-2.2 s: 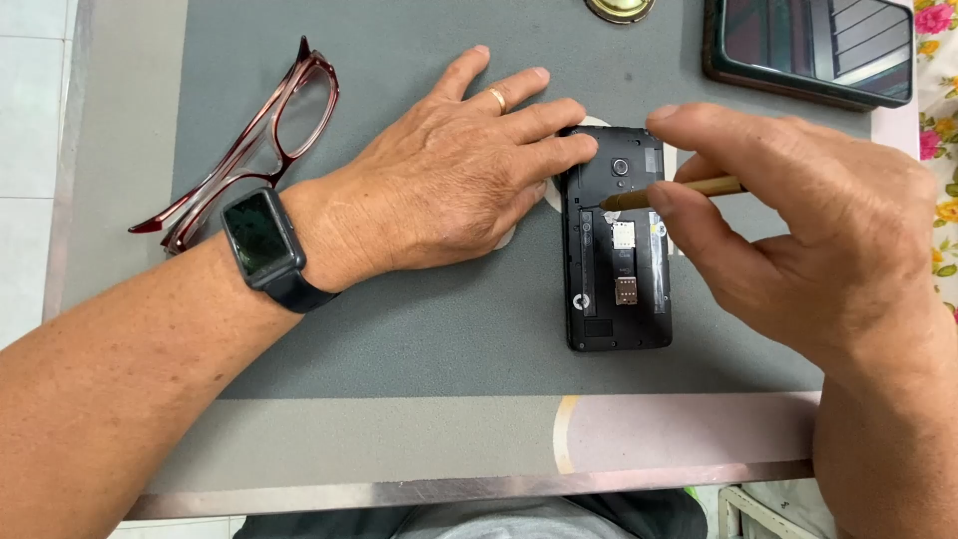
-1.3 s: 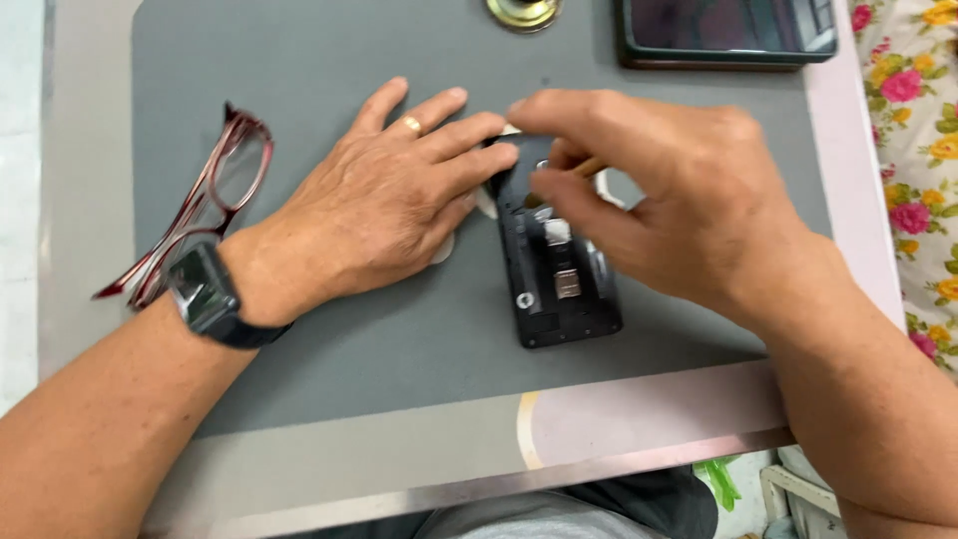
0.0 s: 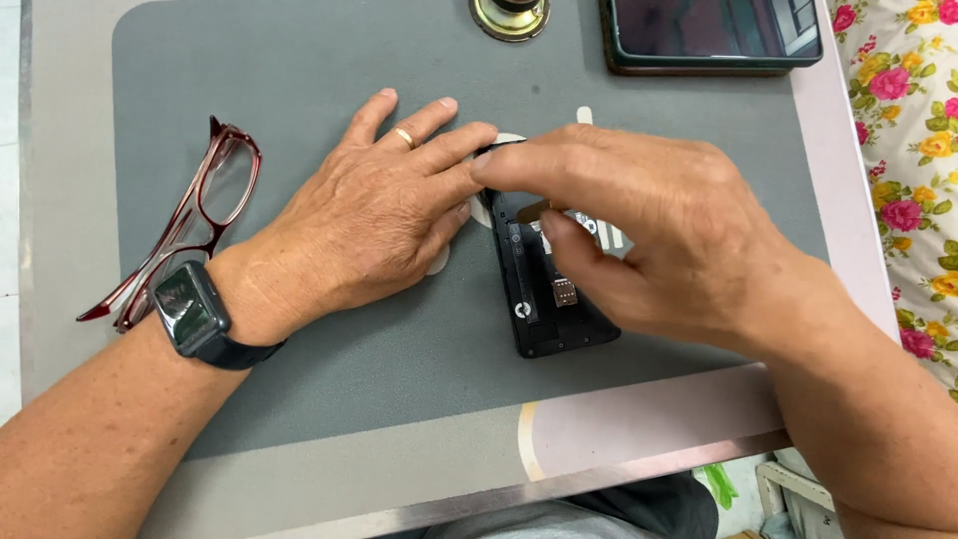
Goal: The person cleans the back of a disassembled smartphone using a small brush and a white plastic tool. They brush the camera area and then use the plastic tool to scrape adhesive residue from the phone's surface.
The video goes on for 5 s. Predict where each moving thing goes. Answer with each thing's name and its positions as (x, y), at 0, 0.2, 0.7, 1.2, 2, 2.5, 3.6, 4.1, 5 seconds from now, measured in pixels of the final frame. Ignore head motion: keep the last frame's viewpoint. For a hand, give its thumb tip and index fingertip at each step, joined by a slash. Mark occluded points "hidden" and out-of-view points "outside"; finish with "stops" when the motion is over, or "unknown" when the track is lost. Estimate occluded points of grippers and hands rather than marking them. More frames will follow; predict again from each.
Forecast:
thin brass-colored precision screwdriver: (542, 208) (566, 198) (568, 193) (569, 189) (552, 205) (551, 194) (567, 191) (562, 202) (557, 199)
right hand: (564, 202)/(487, 181) (544, 190)/(523, 160) (514, 204)/(494, 217) (570, 173)/(530, 122) (565, 205)/(490, 156) (546, 173)/(493, 143) (549, 193)/(531, 132) (565, 183)/(522, 155) (585, 189)/(509, 135)

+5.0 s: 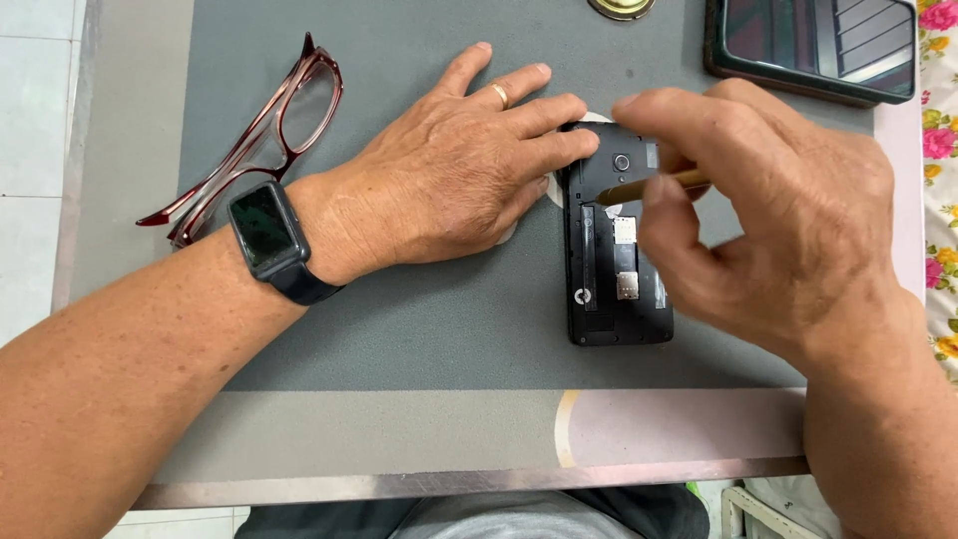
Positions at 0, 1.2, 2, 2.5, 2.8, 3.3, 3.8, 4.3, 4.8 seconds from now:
thin brass-colored precision screwdriver: (659, 186) (666, 187) (660, 196) (670, 197) (649, 202) (661, 189) (664, 191) (654, 197) (648, 202)
right hand: (688, 181)/(628, 110) (648, 185)/(641, 106) (655, 167)/(637, 149) (631, 170)/(658, 133) (663, 186)/(618, 167) (651, 160)/(649, 127) (661, 158)/(639, 145) (673, 196)/(630, 155) (680, 196)/(619, 171)

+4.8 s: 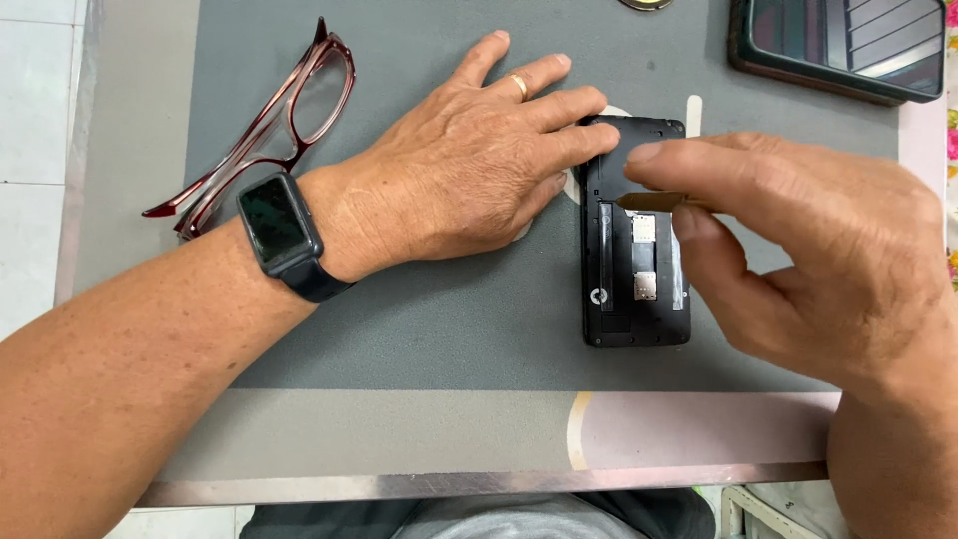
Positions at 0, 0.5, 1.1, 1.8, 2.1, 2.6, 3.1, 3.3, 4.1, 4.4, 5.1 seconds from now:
thin brass-colored precision screwdriver: (671, 201) (686, 192) (691, 187) (688, 189) (681, 194) (683, 193) (691, 189) (687, 191) (680, 185) (683, 180) (670, 195)
right hand: (705, 194)/(642, 168) (683, 179)/(678, 130) (673, 153)/(680, 129) (711, 179)/(662, 128) (707, 183)/(644, 149) (692, 183)/(662, 154) (682, 189)/(670, 130) (675, 167)/(673, 130) (699, 167)/(658, 109) (711, 184)/(659, 96) (690, 185)/(630, 168)

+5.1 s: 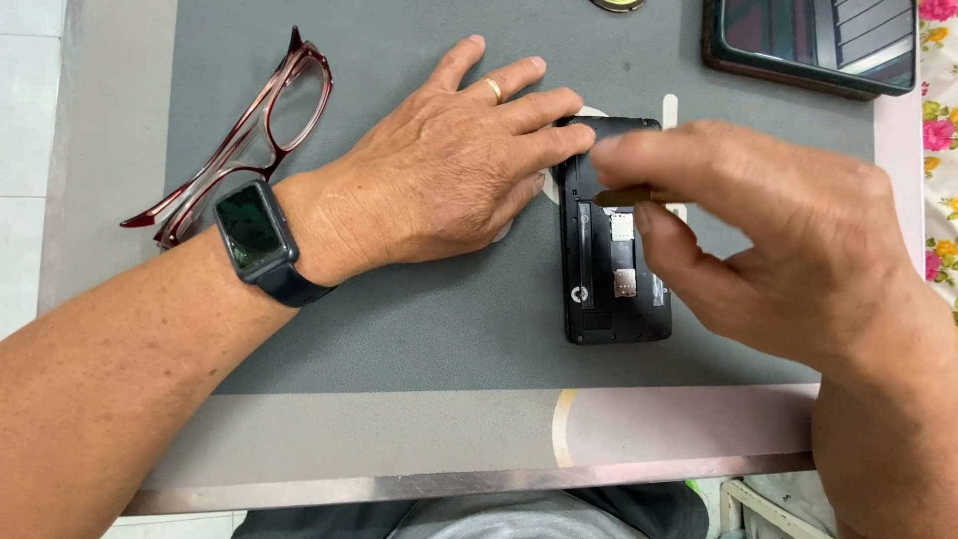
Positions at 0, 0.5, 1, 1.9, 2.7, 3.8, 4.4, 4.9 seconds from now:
thin brass-colored precision screwdriver: (644, 195) (660, 185) (661, 188) (657, 187) (652, 190) (646, 196) (646, 191) (665, 180)
right hand: (663, 185)/(603, 169) (628, 167)/(642, 129) (627, 154)/(641, 128) (670, 160)/(651, 141) (678, 193)/(620, 131) (649, 185)/(605, 159) (634, 182)/(612, 131) (626, 156)/(649, 91)

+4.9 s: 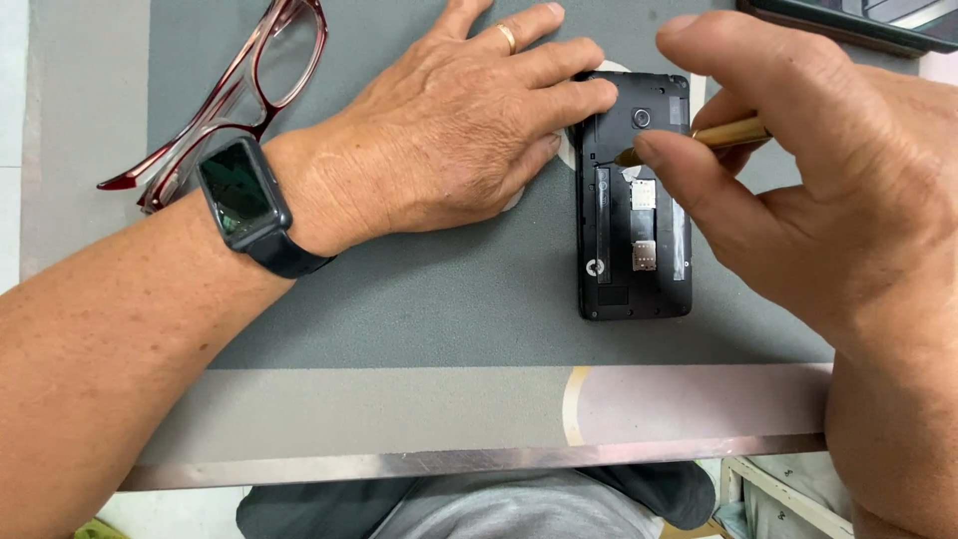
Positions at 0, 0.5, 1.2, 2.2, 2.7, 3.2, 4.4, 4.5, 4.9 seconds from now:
thin brass-colored precision screwdriver: (696, 141) (769, 267) (687, 309) hidden hidden hidden hidden hidden hidden
left hand: (550, 137)/(595, 99) (551, 131)/(606, 91) (553, 131)/(600, 91) (546, 135)/(604, 83) stops
right hand: (653, 114)/(684, 36) (731, 244)/(767, 162) (660, 260)/(640, 247) (654, 347)/(600, 390) (706, 282)/(641, 312) (714, 304)/(622, 317) (730, 307)/(686, 347) (719, 283)/(713, 337) (718, 317)/(676, 348)

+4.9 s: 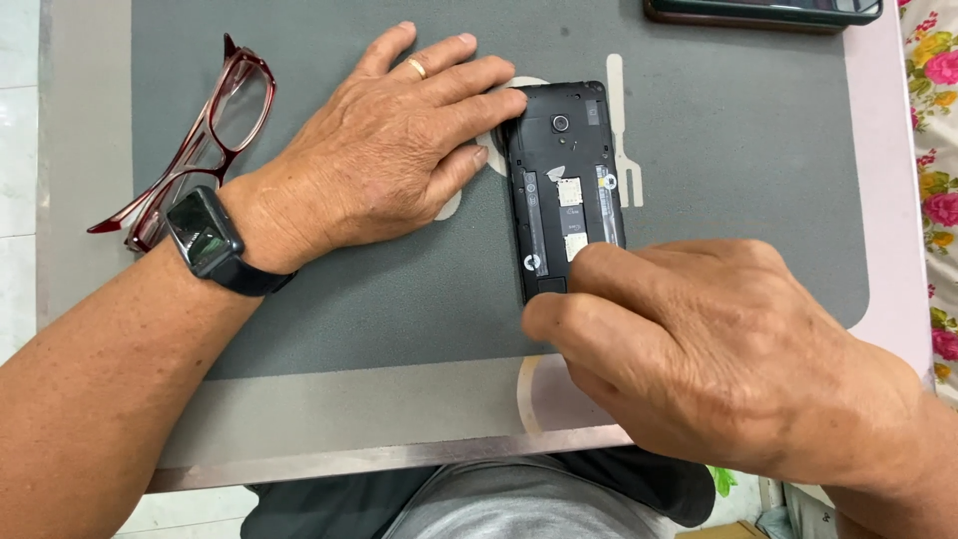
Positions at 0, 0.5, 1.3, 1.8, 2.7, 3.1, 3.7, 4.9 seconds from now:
left hand: (480, 154)/(522, 99) (477, 153)/(519, 101) (480, 156)/(522, 102) (481, 156)/(522, 99) (484, 156)/(520, 98) (484, 157)/(520, 101) (480, 155)/(521, 101) (355, 180)/(315, 209)
right hand: (596, 294)/(561, 324) (555, 336)/(526, 353) (591, 303)/(551, 350) (573, 328)/(550, 350) (561, 322)/(515, 343) (588, 327)/(522, 331) (578, 285)/(569, 316) (599, 266)/(537, 283)

